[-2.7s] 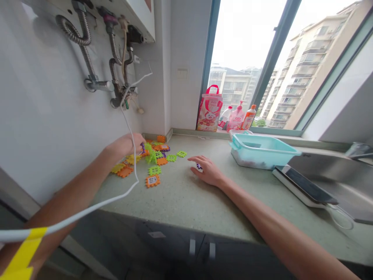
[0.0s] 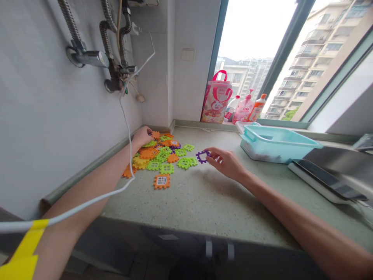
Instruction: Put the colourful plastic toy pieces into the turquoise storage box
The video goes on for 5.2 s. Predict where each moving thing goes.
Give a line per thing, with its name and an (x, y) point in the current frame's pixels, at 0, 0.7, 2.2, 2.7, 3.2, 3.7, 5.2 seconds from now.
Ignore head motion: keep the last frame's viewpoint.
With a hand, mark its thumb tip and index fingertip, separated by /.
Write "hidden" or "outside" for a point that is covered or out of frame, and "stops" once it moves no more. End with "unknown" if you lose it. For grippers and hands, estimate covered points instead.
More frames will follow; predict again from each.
purple toy tile: (203, 156) (212, 159) (212, 164) (212, 164) (212, 164) (214, 162) (214, 159)
purple toy tile: hidden (193, 154) (199, 166) (200, 166) (202, 167) (203, 171) (203, 171)
left hand: (154, 140)/(152, 133) (184, 145)/(183, 134) (172, 153)/(176, 147) (174, 155)/(174, 149) (176, 154)/(176, 149) (165, 153)/(171, 147) (181, 155)/(179, 151)
right hand: (207, 158)/(203, 153) (208, 163)/(203, 150) (205, 170)/(202, 170) (207, 170)/(202, 170) (209, 174)/(205, 171) (210, 172)/(203, 160) (214, 164)/(214, 159)

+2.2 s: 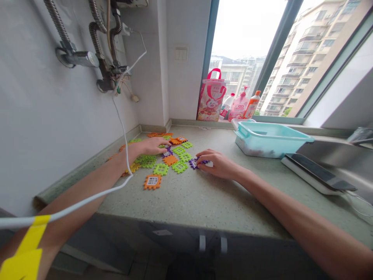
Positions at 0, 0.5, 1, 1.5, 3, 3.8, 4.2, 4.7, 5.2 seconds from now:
purple toy tile: (206, 163) (206, 163) (206, 163) (211, 161) (210, 160) (200, 161) (199, 163) stops
purple toy tile: (205, 161) (205, 161) (205, 161) (207, 158) (209, 156) (199, 158) (198, 161) stops
purple toy tile: (166, 146) (164, 146) (164, 146) (160, 146) (169, 147) (170, 147) (191, 151) (196, 162) (196, 162)
left hand: (166, 151)/(171, 146) (168, 153)/(170, 148) (171, 152)/(172, 147) (160, 151)/(166, 146) (176, 153)/(173, 149) (173, 153)/(173, 146) (193, 162)/(192, 150) (177, 144)/(181, 139) (174, 147)/(169, 142)
right hand: (199, 166)/(195, 167) (200, 166)/(196, 167) (202, 171)/(198, 168) (203, 168)/(196, 157) (208, 161)/(208, 156) (204, 166)/(201, 159) (203, 166)/(201, 158) (209, 143)/(205, 143) (180, 138)/(184, 137)

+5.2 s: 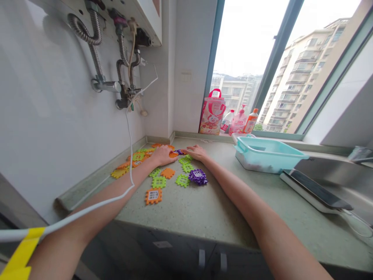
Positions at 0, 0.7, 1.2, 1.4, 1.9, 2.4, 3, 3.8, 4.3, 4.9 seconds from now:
purple toy tile: (198, 177) (198, 177) (198, 177) (198, 177) (198, 177) (198, 177) (198, 177) (198, 177) (198, 174) (219, 153)
purple toy tile: (198, 175) (198, 175) (198, 175) (198, 175) (198, 175) (198, 175) (198, 175) (198, 175) (198, 174) (218, 152)
purple toy tile: (198, 180) (198, 180) (198, 180) (198, 180) (198, 180) (198, 180) (198, 180) (198, 180) (198, 177) (218, 155)
purple toy tile: (180, 152) (198, 143) (206, 158) (200, 164) (198, 172) (199, 172) (199, 172) hidden hidden hidden
purple toy tile: hidden (173, 157) (173, 158) (172, 157) (172, 152) (189, 148) (184, 143) (197, 166) (198, 172) (219, 150)
small orange labelled piece: (185, 152) (196, 151) (200, 153) stops
left hand: (178, 158)/(173, 153) (175, 159)/(167, 156) (172, 161)/(175, 155) (173, 161)/(174, 156) (173, 154)/(169, 157) (186, 151)/(185, 153) (183, 144)/(184, 147) (192, 174)/(195, 159) (185, 159)/(188, 160) (183, 157)/(186, 157)
right hand: (183, 150)/(187, 149) (198, 137)/(195, 141) (206, 163)/(206, 156) (200, 170)/(198, 161) (200, 171)/(196, 167) (199, 166)/(196, 148) (205, 155)/(205, 144) (200, 171)/(197, 168) (197, 186)/(197, 172) (219, 160)/(220, 151)

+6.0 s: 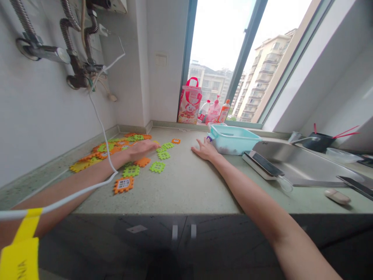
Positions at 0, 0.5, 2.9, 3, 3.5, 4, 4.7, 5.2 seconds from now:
orange tile with white label: (124, 184) (124, 184) (124, 184) (124, 184) (124, 185) (107, 179) stops
green toy tile: hidden hidden hidden hidden hidden hidden (153, 161) (169, 170)
left hand: (158, 146)/(160, 149) (136, 135)/(134, 135) (118, 130)/(115, 129) (117, 130)/(115, 128) (124, 186)/(124, 185) (113, 154)/(109, 149) (119, 148)/(115, 144) (111, 157)/(111, 154)
right hand: (192, 148)/(197, 140) (192, 149)/(195, 143) (188, 151)/(188, 153) (188, 152)/(187, 154) (171, 165)/(166, 164) (179, 162)/(175, 162) (176, 164)/(170, 164) (171, 165)/(167, 164)

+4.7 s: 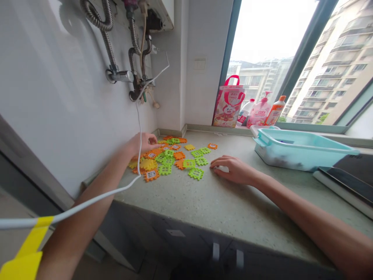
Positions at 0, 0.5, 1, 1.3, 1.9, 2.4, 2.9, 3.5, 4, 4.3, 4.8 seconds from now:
green toy tile: (189, 164) (208, 176) (206, 173) (201, 165) (203, 172) (203, 172) (206, 169) (208, 168) stops
green toy tile: hidden hidden hidden hidden (151, 153) (175, 174) (176, 185) stops
green toy tile: hidden hidden hidden hidden hidden hidden hidden (172, 151) (205, 192) stops
left hand: (161, 149)/(157, 145) (154, 156)/(154, 153) (156, 158)/(156, 152) (151, 158)/(146, 157) (155, 157)/(155, 151) (157, 144)/(160, 140) (160, 144)/(159, 138) (176, 148)/(178, 144) (187, 171)/(189, 162) (188, 172)/(189, 159) (186, 168)/(188, 158)
right hand: (215, 170)/(209, 170) (211, 172)/(206, 169) (209, 179)/(202, 174) (203, 174)/(198, 167) (203, 179)/(201, 174) (202, 178)/(201, 173) (200, 177)/(202, 171) (204, 173)/(207, 171) stops

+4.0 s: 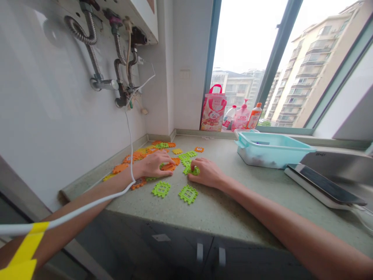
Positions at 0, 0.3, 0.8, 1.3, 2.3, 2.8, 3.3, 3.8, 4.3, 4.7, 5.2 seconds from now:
green toy tile: (194, 170) (194, 170) (195, 170) (194, 171) (196, 171) (197, 169) (200, 162) (202, 161) (204, 157) stops
green toy tile: (163, 145) (163, 145) (163, 145) (163, 145) (163, 145) (163, 145) (163, 145) (165, 143) (166, 142) (166, 139) (180, 146)
plain orange toy tile: (168, 167) (168, 167) (169, 166) (172, 168) (151, 156) hidden hidden hidden hidden hidden hidden
left hand: (173, 175)/(175, 166) (174, 175)/(176, 164) (171, 172)/(174, 162) (172, 174)/(174, 167) (157, 161)/(157, 159) (161, 163)/(162, 161) (164, 157)/(161, 158) (165, 148)/(165, 144) (161, 147)/(161, 145) (160, 140)/(160, 139) (176, 146)/(175, 146)
right hand: (189, 175)/(192, 172) (189, 175)/(192, 172) (189, 175)/(192, 172) (189, 175)/(192, 172) (190, 175)/(193, 172) (192, 174)/(195, 171) (195, 165)/(197, 162) (198, 165)/(197, 159) (202, 162)/(201, 155) stops

